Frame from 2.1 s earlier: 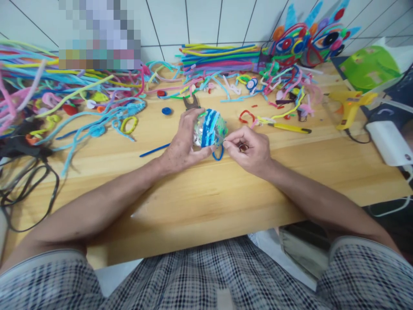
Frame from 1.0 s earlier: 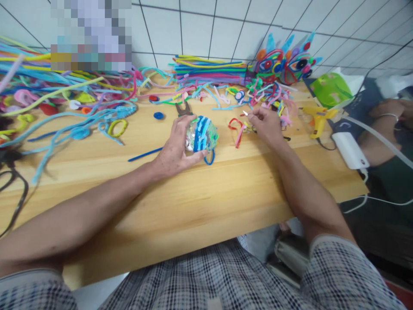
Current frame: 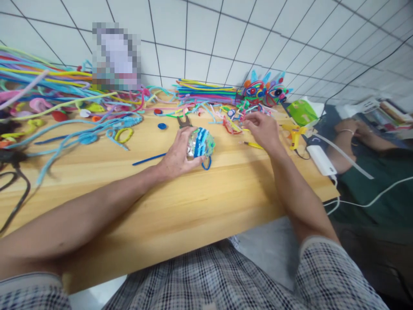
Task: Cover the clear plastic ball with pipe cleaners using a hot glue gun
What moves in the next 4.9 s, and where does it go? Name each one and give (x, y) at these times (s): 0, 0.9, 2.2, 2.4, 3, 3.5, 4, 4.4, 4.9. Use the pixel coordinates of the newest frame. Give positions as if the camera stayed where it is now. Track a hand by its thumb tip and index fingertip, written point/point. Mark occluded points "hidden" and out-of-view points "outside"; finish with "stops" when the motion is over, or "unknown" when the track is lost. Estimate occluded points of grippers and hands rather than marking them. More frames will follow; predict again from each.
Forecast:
right hand: (244, 116)/(244, 112) (250, 129)/(252, 135) unknown

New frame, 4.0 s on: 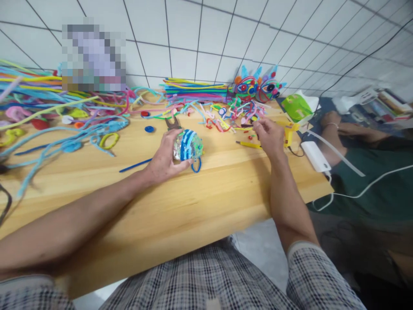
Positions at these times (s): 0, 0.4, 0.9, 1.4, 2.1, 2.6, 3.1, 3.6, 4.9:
right hand: (253, 122)/(252, 128) (203, 145)/(200, 133) (196, 162)/(190, 153) (194, 164)/(187, 155) (191, 163)/(188, 154) (245, 126)/(244, 128) (233, 126)/(229, 127) (238, 117)/(236, 120) (202, 157)/(204, 164)

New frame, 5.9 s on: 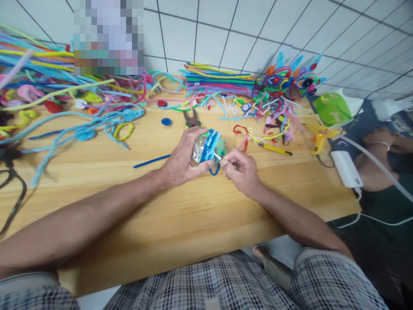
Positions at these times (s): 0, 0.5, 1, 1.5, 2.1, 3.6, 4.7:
small scissors: (225, 162) (226, 164) (227, 164) (225, 164) (225, 164) (242, 140) (242, 140)
right hand: (219, 161)/(225, 168) (217, 163)/(223, 169) (221, 163)/(224, 170) (221, 165)/(225, 171) (217, 164)/(223, 171) (207, 166)/(211, 133) (208, 165)/(212, 137)

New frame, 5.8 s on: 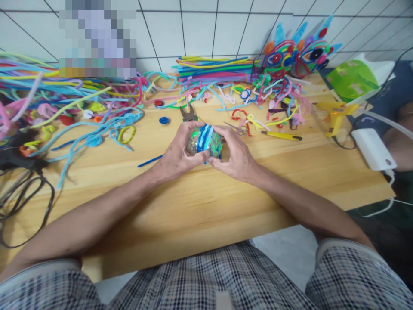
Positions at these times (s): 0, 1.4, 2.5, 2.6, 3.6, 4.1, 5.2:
left hand: (212, 155)/(203, 127) (210, 156)/(204, 128) (210, 157)/(204, 128) (210, 156)/(204, 128) (209, 154)/(205, 126) (209, 153)/(203, 125) (206, 149)/(201, 125)

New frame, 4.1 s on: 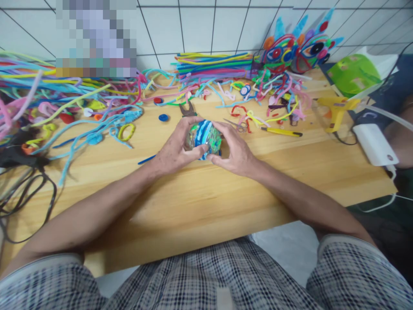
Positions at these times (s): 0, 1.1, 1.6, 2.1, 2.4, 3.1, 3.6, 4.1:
left hand: (209, 149)/(203, 122) (206, 145)/(201, 121) (207, 146)/(201, 121) (207, 152)/(202, 122) (207, 150)/(203, 123) (208, 157)/(204, 122) (208, 153)/(201, 120) (198, 120)/(210, 125)
right hand: (206, 158)/(206, 123) (207, 159)/(206, 121) (206, 159)/(206, 122) (207, 158)/(208, 121) (207, 158)/(208, 122) (205, 158)/(208, 122) (205, 160)/(210, 120) (218, 155)/(216, 120)

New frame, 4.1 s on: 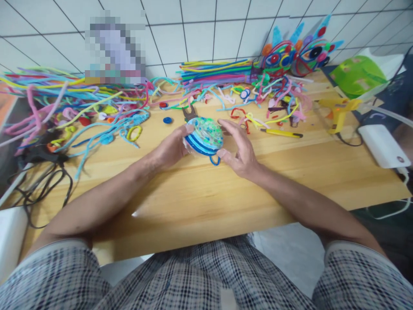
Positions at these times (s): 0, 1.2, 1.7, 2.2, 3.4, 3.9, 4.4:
plastic ball wrapped with blue pipe cleaners: (204, 136) (202, 133) (203, 134) (200, 132) (203, 139) (201, 136) (194, 133)
left hand: (197, 120)/(209, 125) (191, 122)/(209, 128) (194, 120)/(207, 127) (197, 131)/(195, 119) (208, 154)/(202, 124) (205, 148)/(196, 119) (199, 146)/(191, 117)
right hand: (215, 153)/(214, 121) (216, 154)/(210, 143) (219, 152)/(204, 147) (213, 155)/(208, 151) (208, 156)/(209, 127) (215, 151)/(215, 146) (222, 138)/(218, 139)

